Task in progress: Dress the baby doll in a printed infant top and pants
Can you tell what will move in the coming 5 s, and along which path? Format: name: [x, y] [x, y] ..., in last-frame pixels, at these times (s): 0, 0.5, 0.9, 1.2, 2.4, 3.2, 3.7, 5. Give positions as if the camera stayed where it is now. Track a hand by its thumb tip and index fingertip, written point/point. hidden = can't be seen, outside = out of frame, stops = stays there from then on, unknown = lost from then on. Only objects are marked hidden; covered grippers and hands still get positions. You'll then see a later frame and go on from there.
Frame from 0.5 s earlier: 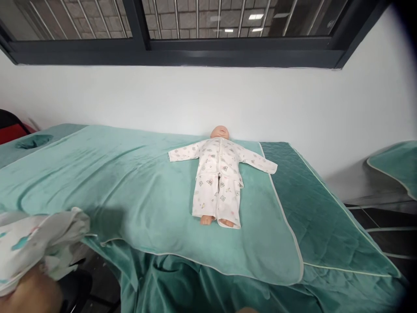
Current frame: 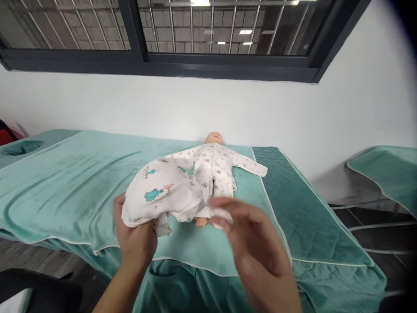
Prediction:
white baby garment with teal prints: [164, 193] [229, 194] [279, 179] [270, 186] [264, 178] stops
white printed infant top: [214, 162] [214, 162] [214, 162] [214, 162] [211, 155] stops
left hand: [157, 202]/[136, 190] [227, 199]/[217, 178] [198, 181]/[201, 178] [206, 156]/[210, 153] [211, 145]/[215, 143] [212, 149]/[215, 148] [212, 152]/[215, 150] [213, 159]/[212, 161]
right hand: [235, 267]/[228, 210] [231, 191]/[237, 170] [280, 185]/[287, 170] [266, 197]/[275, 174] [215, 150]/[214, 146] [217, 154]/[215, 151] [217, 155]/[217, 151] [215, 161]/[215, 160]

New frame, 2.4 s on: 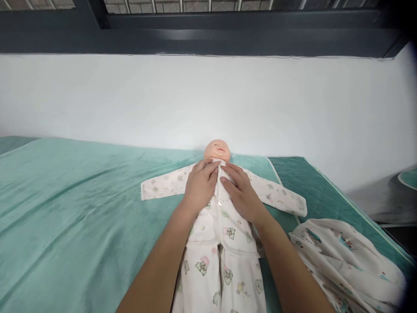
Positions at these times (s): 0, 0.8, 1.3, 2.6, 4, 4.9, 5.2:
white printed infant top: [220, 200] [221, 208] [221, 208] [222, 208] [216, 204] [209, 198] [182, 207]
baby doll: [220, 217] [220, 217] [220, 217] [220, 217] [220, 217] [215, 202] [218, 200]
left hand: [216, 169]/[222, 163] [218, 181]/[224, 175] [219, 184]/[224, 181] [221, 205]/[220, 207] [190, 176]/[190, 175] [180, 180]/[188, 170] [176, 178]/[183, 175]
right hand: [223, 179]/[220, 168] [230, 193]/[223, 183] [229, 194]/[228, 185] [226, 206]/[225, 205] [246, 189]/[240, 177] [189, 182]/[186, 175] [182, 179]/[183, 178]

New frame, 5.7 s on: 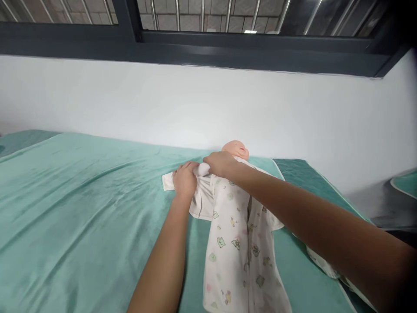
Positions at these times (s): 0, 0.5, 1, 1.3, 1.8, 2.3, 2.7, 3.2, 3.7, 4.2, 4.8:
white printed infant top: [204, 195] [209, 196] [204, 196] [204, 198] [273, 201] [274, 200] [271, 197] [268, 195] [284, 201] [295, 216] [295, 216]
white printed infant pants: [242, 243] [242, 243] [242, 243] [242, 243] [242, 243] [242, 243] [242, 243] [242, 243] [242, 243] [234, 234] [235, 239]
baby doll: [237, 191] [245, 192] [234, 191] [232, 186] [231, 186] [226, 186] [221, 185] [215, 183] [220, 187] [225, 186] [225, 186]
left hand: [190, 172]/[199, 165] [188, 174]/[192, 162] [199, 173]/[198, 166] [194, 176]/[195, 164] [259, 178]/[260, 181] [261, 182]/[262, 177] [256, 179]/[259, 173] [248, 168]/[254, 165] [265, 182]/[263, 175] [219, 169]/[219, 162] [226, 173]/[226, 175]
right hand: [213, 169]/[210, 168] [219, 165]/[218, 162] [216, 163]/[214, 157] [265, 178]/[264, 171] [272, 176]/[271, 175] [272, 174]/[269, 175] [281, 175]/[274, 174] [283, 175]/[278, 172] [302, 173]/[303, 165] [247, 179]/[241, 166] [241, 186]/[241, 168]

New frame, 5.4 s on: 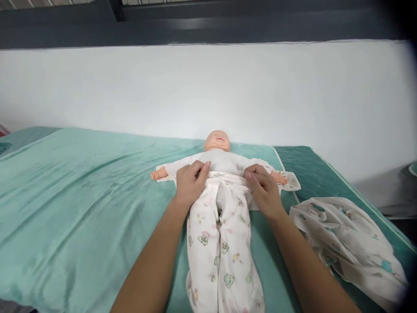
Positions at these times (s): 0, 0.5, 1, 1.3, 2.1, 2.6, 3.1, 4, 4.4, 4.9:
white printed infant pants: [222, 241] [219, 248] [228, 271] [231, 270] [226, 249] [229, 263] [225, 267] [229, 268] [232, 260] [230, 260]
left hand: [208, 164]/[203, 177] [201, 163]/[195, 178] [194, 196]/[192, 211] [206, 213]/[201, 202] [206, 199]/[206, 194] [206, 215]/[207, 210] [203, 215]/[201, 213] [209, 244]/[202, 223] [213, 230]/[205, 207] [214, 255]/[209, 243]
right hand: [246, 173]/[251, 190] [240, 185]/[253, 196] [237, 195]/[246, 199] [237, 196]/[244, 201] [234, 200]/[244, 203] [234, 220]/[249, 230] [233, 244]/[235, 221] [236, 234]/[243, 238] [240, 230]/[240, 221] [241, 226]/[242, 220]

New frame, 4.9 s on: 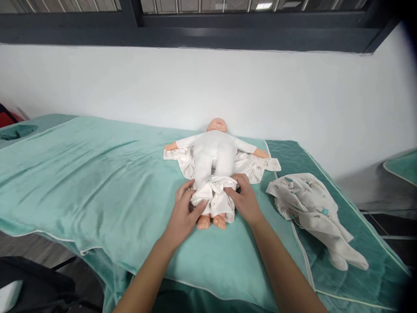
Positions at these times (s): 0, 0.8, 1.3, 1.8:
white printed infant pants: [214, 197] [215, 200] [224, 265] hidden
left hand: [205, 202]/[202, 197] [211, 217]/[201, 202] [199, 259]/[202, 232] unknown
right hand: [226, 187]/[228, 184] [219, 218]/[225, 204] [248, 264]/[250, 234] unknown

